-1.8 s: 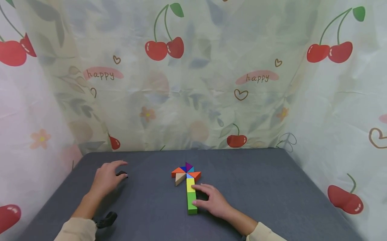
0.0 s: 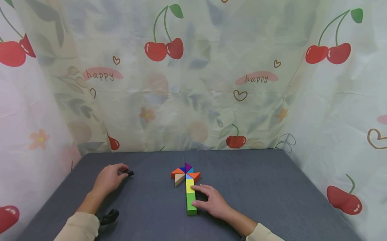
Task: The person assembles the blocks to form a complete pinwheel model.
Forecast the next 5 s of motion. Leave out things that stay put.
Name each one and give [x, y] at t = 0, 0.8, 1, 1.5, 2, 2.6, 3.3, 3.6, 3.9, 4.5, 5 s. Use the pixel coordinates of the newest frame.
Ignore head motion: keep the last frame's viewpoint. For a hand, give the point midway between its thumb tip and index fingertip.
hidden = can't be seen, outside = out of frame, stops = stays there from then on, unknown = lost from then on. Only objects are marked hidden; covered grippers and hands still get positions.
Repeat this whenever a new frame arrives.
black triangular block: [128, 173] [138, 173] [140, 173] [148, 175] [157, 178] [162, 181] hidden hidden hidden hidden hidden
left hand: [131, 170] [140, 169] [142, 170] [149, 171] [158, 175] [164, 178] [176, 181] [178, 184] [180, 185] [182, 187] [182, 187]

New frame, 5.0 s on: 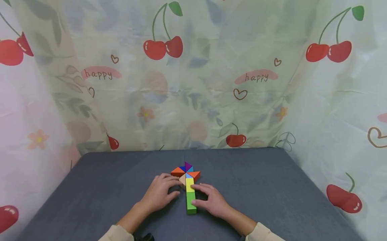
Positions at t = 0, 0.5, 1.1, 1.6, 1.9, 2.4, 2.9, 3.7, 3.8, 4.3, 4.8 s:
black triangular block: hidden [163, 182] [161, 180] [166, 180] [169, 180] [174, 179] stops
left hand: [182, 187] [174, 179] [164, 178] [166, 177] [169, 177] [174, 177] [175, 177] [177, 177] [177, 177] [182, 178] [183, 178]

